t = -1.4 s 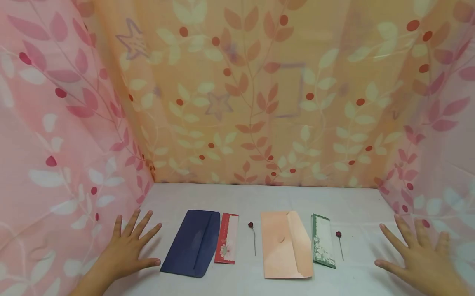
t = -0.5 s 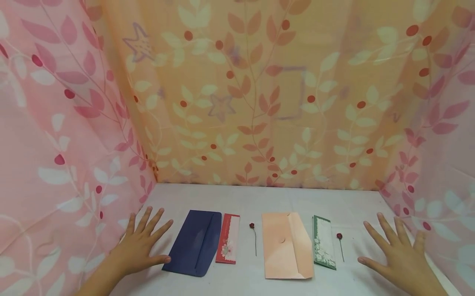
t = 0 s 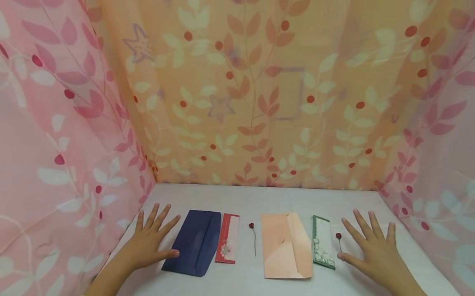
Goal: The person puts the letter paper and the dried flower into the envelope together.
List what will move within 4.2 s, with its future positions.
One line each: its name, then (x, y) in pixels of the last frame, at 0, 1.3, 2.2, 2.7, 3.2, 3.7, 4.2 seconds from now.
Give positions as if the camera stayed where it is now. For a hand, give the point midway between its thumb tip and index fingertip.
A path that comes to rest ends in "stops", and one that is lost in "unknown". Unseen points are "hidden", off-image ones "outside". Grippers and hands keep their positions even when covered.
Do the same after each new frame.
left hand: (177, 238) (195, 233) (203, 234) (204, 235) (205, 239) stops
right hand: (341, 240) (278, 227) (247, 234) (232, 238) (218, 239) (211, 239) (210, 241)

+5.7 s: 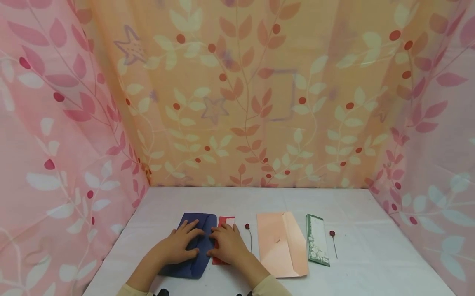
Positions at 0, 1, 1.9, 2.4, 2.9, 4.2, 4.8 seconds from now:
left hand: (201, 245) (193, 251) (196, 253) stops
right hand: (207, 247) (207, 247) (221, 241) (227, 244) (228, 251) (232, 248) (237, 241)

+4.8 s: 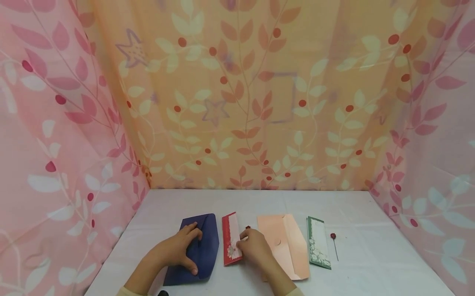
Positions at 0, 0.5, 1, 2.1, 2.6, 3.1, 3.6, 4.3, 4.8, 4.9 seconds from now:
red-bordered letter paper: (232, 238) (226, 232) (219, 239) (213, 244) (211, 245) (210, 245) (208, 246) stops
right hand: (238, 244) (232, 240) (225, 240) (218, 245) (215, 245) (214, 240) (210, 240) (208, 239) (204, 241) (204, 241)

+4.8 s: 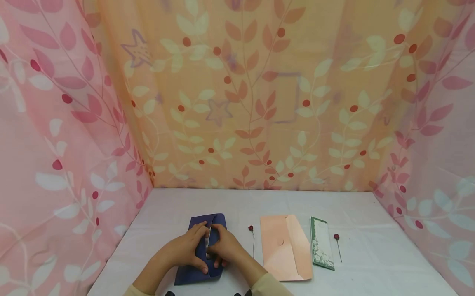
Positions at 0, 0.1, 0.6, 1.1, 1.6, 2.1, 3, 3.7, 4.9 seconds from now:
dried red flower with stem: (252, 236) (252, 236) (252, 236) (252, 236) (252, 236) (252, 236) (252, 236) (253, 235) (251, 226)
right hand: (207, 240) (207, 240) (208, 240) (212, 238) (221, 243) (229, 240) (251, 235) (252, 241) (249, 233)

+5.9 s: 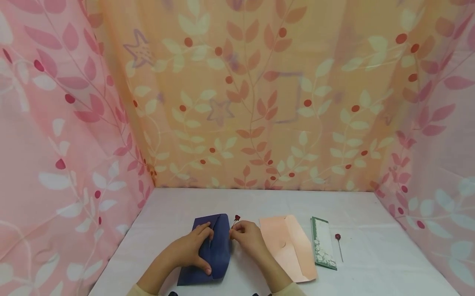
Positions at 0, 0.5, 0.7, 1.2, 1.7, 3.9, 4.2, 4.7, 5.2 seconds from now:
dried red flower with stem: (235, 224) (225, 225) (224, 227) (221, 227) (216, 228) hidden hidden hidden hidden
right hand: (229, 235) (219, 235) (217, 236) (213, 238) (209, 241) unknown

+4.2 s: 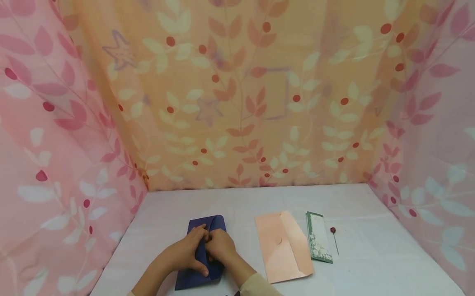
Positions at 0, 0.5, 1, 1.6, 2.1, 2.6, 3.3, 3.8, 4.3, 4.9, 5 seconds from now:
left hand: (207, 259) (208, 258) (209, 258) (211, 262) (213, 261) (222, 252) (260, 261) (280, 261) (290, 259) (294, 262) (295, 262)
right hand: (204, 249) (202, 249) (208, 249) (220, 247) (233, 245) (251, 244) (281, 243) (298, 242) (302, 245) (302, 250) (302, 251)

